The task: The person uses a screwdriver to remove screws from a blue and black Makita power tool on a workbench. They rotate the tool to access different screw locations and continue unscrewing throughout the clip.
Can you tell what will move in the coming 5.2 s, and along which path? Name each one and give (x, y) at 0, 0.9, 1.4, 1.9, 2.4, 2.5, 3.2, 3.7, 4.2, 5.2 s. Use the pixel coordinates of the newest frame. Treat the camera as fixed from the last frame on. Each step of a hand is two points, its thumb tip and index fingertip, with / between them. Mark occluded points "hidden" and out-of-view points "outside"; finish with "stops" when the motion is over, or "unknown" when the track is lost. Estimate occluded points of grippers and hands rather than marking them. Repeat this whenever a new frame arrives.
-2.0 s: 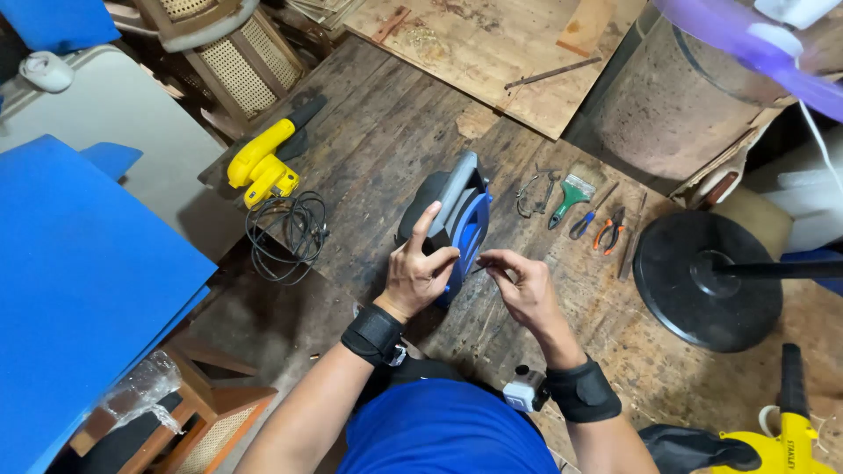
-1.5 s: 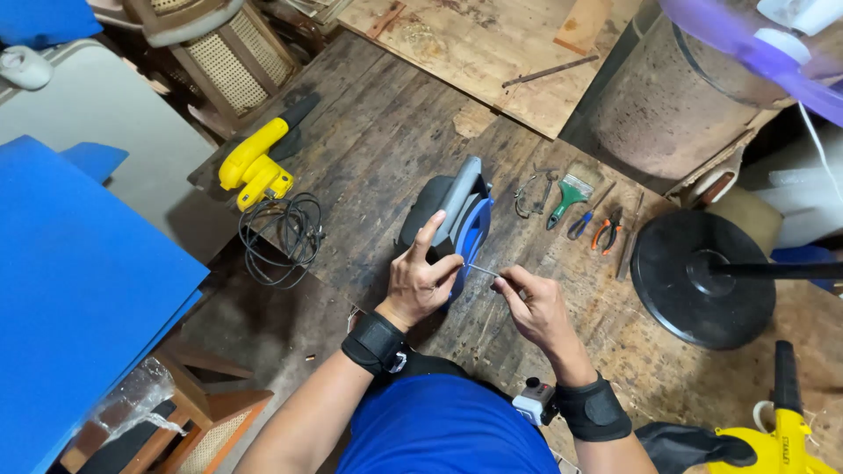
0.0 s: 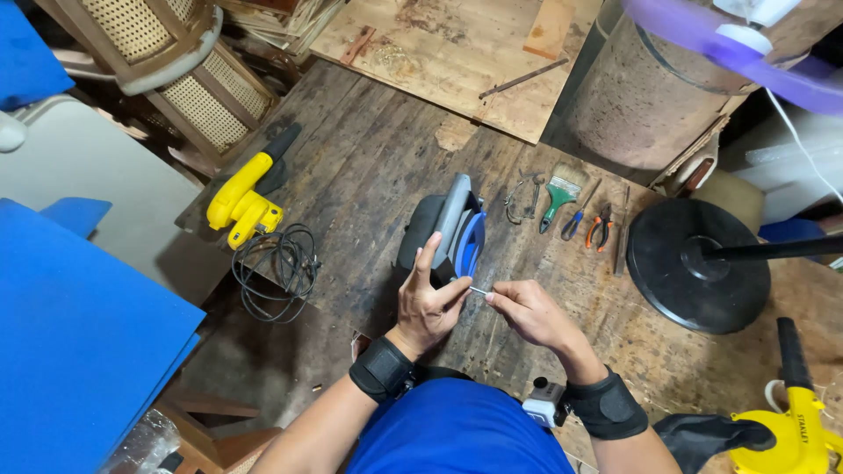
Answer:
right hand: (487, 296)/(506, 314) (503, 307)/(500, 295) (501, 311)/(491, 289) (496, 305)/(497, 296) (497, 301)/(503, 273) (501, 295)/(503, 276) (496, 298)/(509, 285) (493, 292)/(494, 308) (493, 312)/(497, 290) (494, 299)/(505, 274)

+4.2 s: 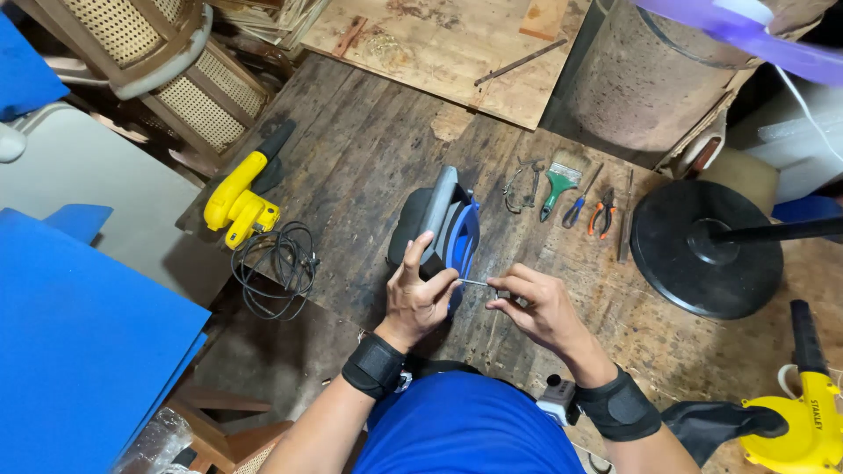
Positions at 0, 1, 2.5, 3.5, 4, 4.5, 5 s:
right hand: (488, 306)/(492, 283) (488, 292)/(498, 267) (487, 283)/(493, 281) (486, 301)/(490, 277) (482, 294)/(500, 299) (489, 294)/(493, 266) (486, 292)/(493, 308)

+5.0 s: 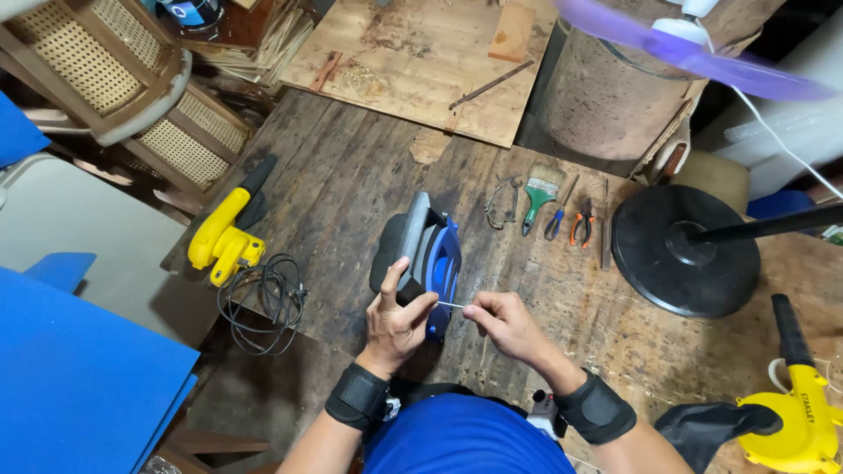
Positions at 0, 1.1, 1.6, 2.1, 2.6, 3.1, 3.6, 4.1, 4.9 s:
right hand: (467, 309)/(475, 324) (463, 325)/(473, 309) (465, 302)/(471, 284) (472, 312)/(480, 305) (470, 313)/(480, 321) (464, 329)/(465, 304) (472, 292)/(471, 316) (474, 312)/(473, 294) (465, 314)/(474, 301)

